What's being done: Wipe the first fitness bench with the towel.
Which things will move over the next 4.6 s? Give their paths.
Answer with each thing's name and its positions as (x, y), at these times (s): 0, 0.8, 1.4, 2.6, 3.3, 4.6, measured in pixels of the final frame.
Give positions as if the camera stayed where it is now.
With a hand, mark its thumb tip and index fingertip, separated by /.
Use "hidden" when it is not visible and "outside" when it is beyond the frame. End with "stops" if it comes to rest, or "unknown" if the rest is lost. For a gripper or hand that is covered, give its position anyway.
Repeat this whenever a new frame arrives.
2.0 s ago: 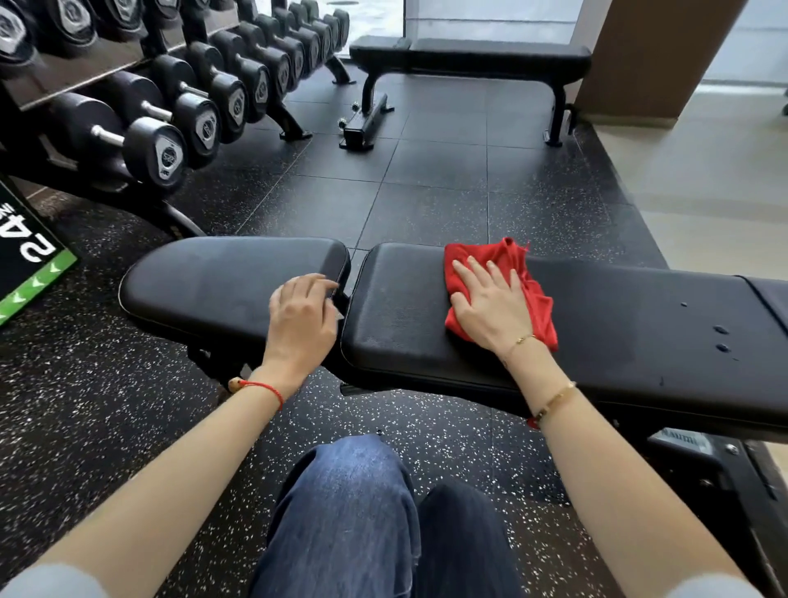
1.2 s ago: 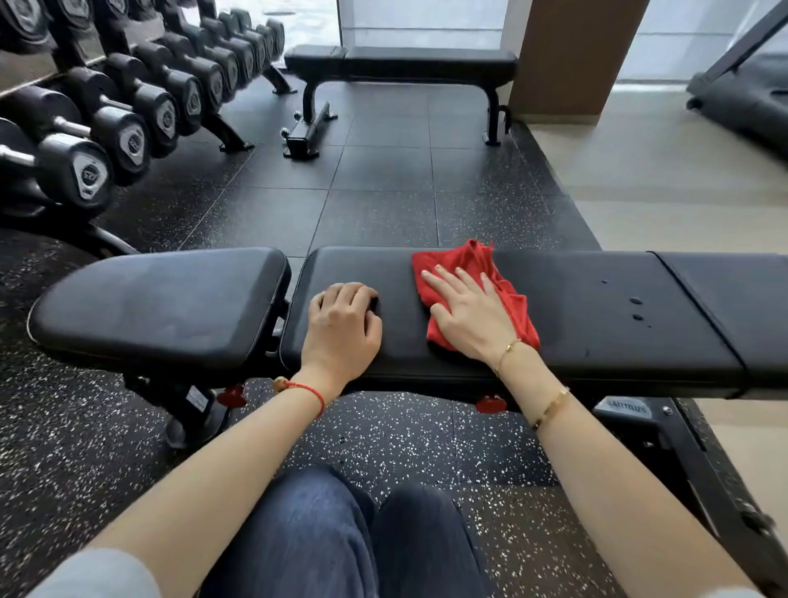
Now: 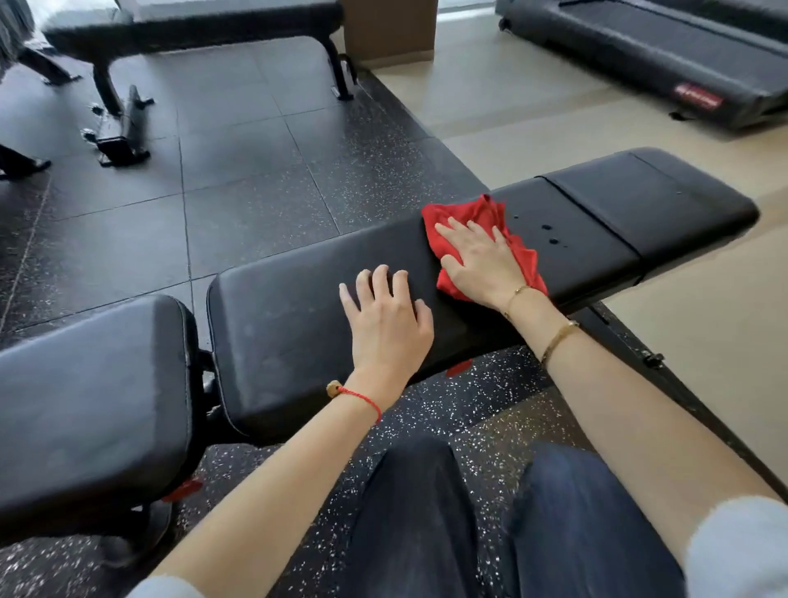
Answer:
red towel: (483, 249) (477, 250) (522, 245) (554, 213) (525, 244) (550, 241)
left hand: (414, 302)/(398, 279) (414, 301)/(402, 281) (444, 285)/(430, 269) stops
right hand: (445, 257)/(437, 225) (451, 272)/(428, 238) (498, 269)/(472, 237) (529, 231)/(508, 202) (506, 272)/(475, 241) (525, 264)/(500, 232)

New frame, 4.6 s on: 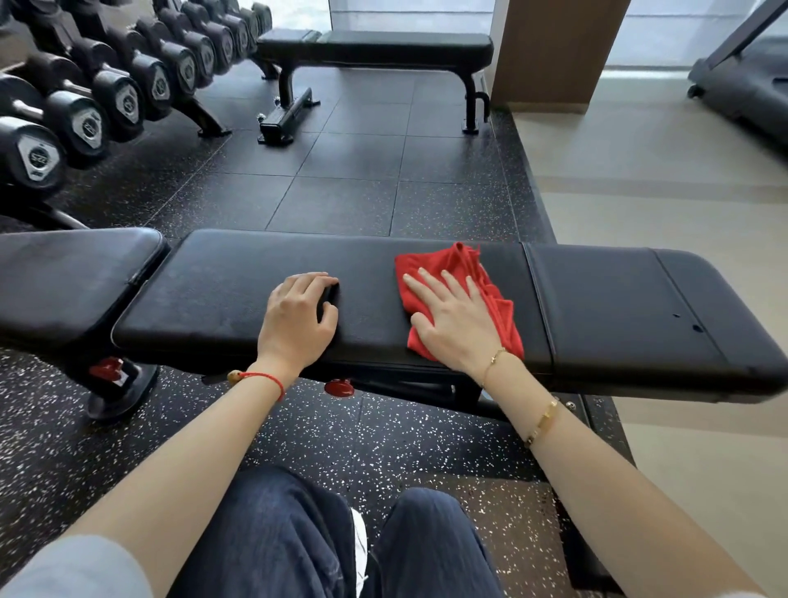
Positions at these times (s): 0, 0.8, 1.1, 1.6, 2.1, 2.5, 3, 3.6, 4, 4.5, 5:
red towel: (456, 301) (464, 303) (488, 263) (477, 289) (454, 315) (486, 278) (485, 283) (443, 306) (467, 265) (490, 283) (439, 312)
right hand: (414, 311)/(408, 273) (432, 322)/(419, 282) (449, 257)/(454, 231) (444, 301)/(437, 263) (415, 333)/(407, 288) (442, 276)/(446, 246) (446, 290)/(449, 253) (407, 326)/(395, 284) (425, 263)/(424, 239) (457, 289)/(452, 257) (396, 331)/(390, 289)

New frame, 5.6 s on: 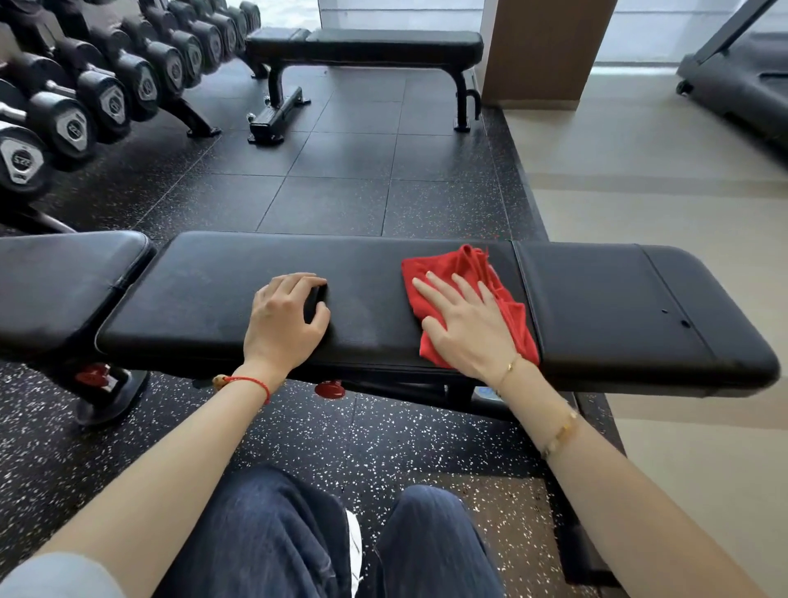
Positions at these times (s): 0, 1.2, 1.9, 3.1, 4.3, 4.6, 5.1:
red towel: (467, 306) (430, 271) (420, 287) (449, 272) (486, 283) (464, 305) (429, 273)
right hand: (426, 316)/(417, 279) (389, 272)/(386, 244) (379, 297)/(371, 263) (404, 272)/(405, 242) (443, 283)/(444, 249) (424, 321)/(416, 277) (389, 276)/(383, 245)

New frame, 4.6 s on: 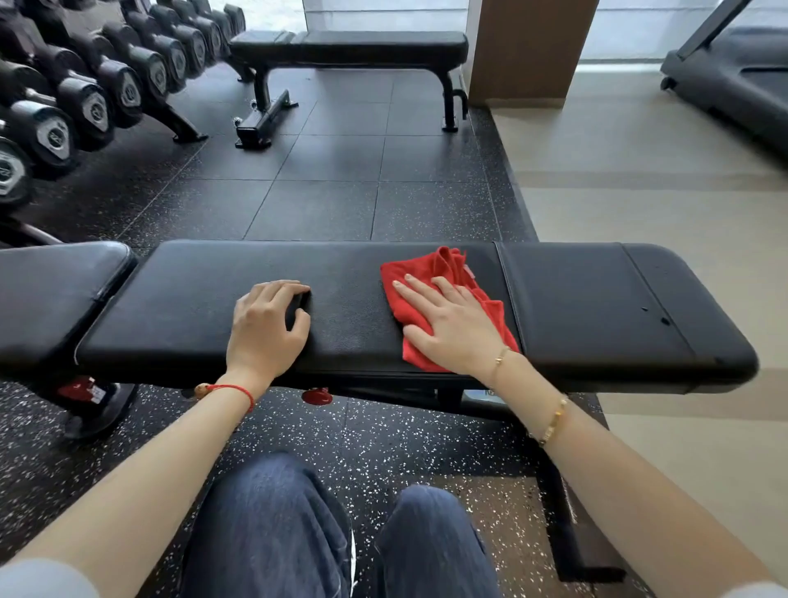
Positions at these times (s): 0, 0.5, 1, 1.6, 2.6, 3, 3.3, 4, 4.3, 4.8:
red towel: (446, 308) (411, 276) (444, 266) (439, 276) (439, 274) (460, 311) (538, 302) (547, 317) (580, 289) (626, 307)
left hand: (298, 311)/(304, 292) (300, 309)/(305, 293) (301, 309)/(305, 291) (299, 308)/(304, 291) (325, 309)/(323, 293) (370, 320)/(371, 302) (370, 320)/(370, 303) (475, 310)/(472, 282) (479, 317)/(472, 295) (474, 315)/(474, 294)
right hand: (407, 325)/(398, 281) (371, 280)/(365, 250) (407, 261)/(404, 236) (405, 278)/(400, 249) (395, 285)/(393, 249) (433, 323)/(415, 295) (515, 320)/(495, 286) (515, 323)/(510, 286) (544, 286)/(544, 257) (595, 310)/(586, 276)

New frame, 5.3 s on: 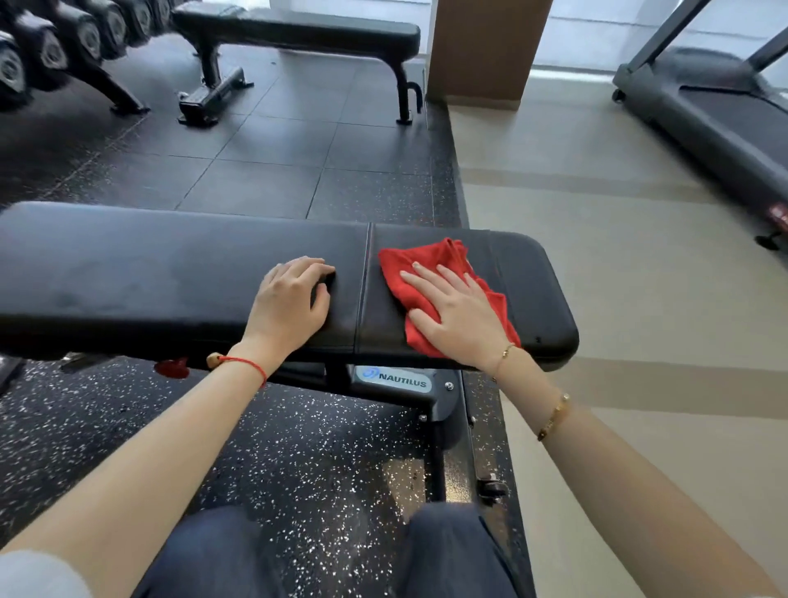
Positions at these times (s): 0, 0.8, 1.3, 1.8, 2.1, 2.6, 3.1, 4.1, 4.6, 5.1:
red towel: (446, 298) (477, 263) (448, 291) (452, 293) (515, 290) (527, 303) (432, 282) (452, 263) (454, 302) (514, 293)
right hand: (414, 309)/(404, 271) (442, 268)/(440, 236) (418, 309)/(406, 269) (414, 308)/(402, 269) (482, 291)/(477, 258) (498, 309)/(487, 273) (391, 294)/(376, 256) (421, 263)/(414, 236) (419, 318)/(406, 278) (477, 295)/(472, 259)

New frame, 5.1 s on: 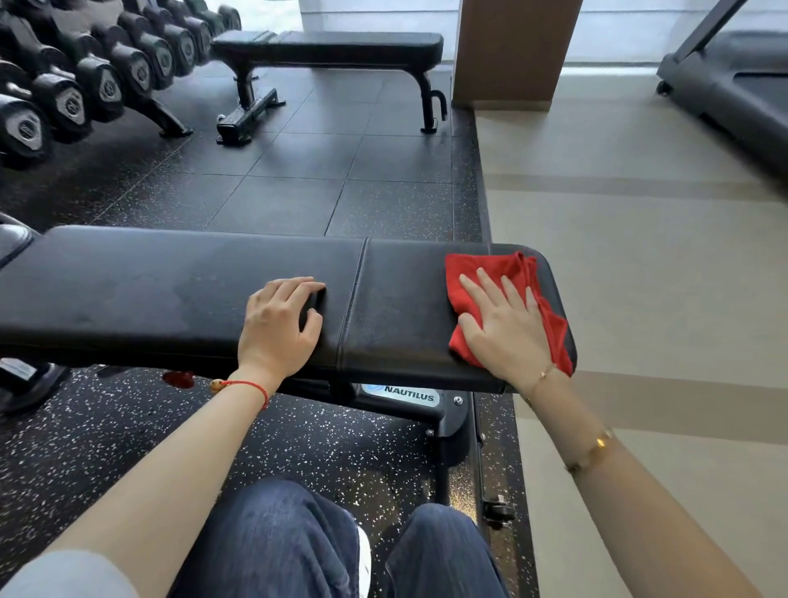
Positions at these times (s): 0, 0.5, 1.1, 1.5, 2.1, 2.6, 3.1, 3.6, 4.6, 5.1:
red towel: (506, 312) (525, 292) (486, 281) (469, 282) (429, 288) (433, 320) (472, 290) (440, 317) (465, 202) hidden
left hand: (312, 311)/(320, 290) (313, 312)/(320, 290) (314, 311)/(320, 290) (315, 312)/(319, 291) (311, 310)/(319, 289) (310, 311)/(318, 290) (312, 312)/(318, 292) (321, 307)/(327, 293) (337, 179)/(353, 164) unknown
right hand: (465, 313)/(464, 276) (486, 291)/(488, 259) (443, 280)/(440, 250) (436, 281)/(429, 253) (399, 293)/(389, 260) (393, 336)/(382, 294) (428, 284)/(427, 255) (443, 314)/(477, 276) (456, 184)/(479, 181) unknown

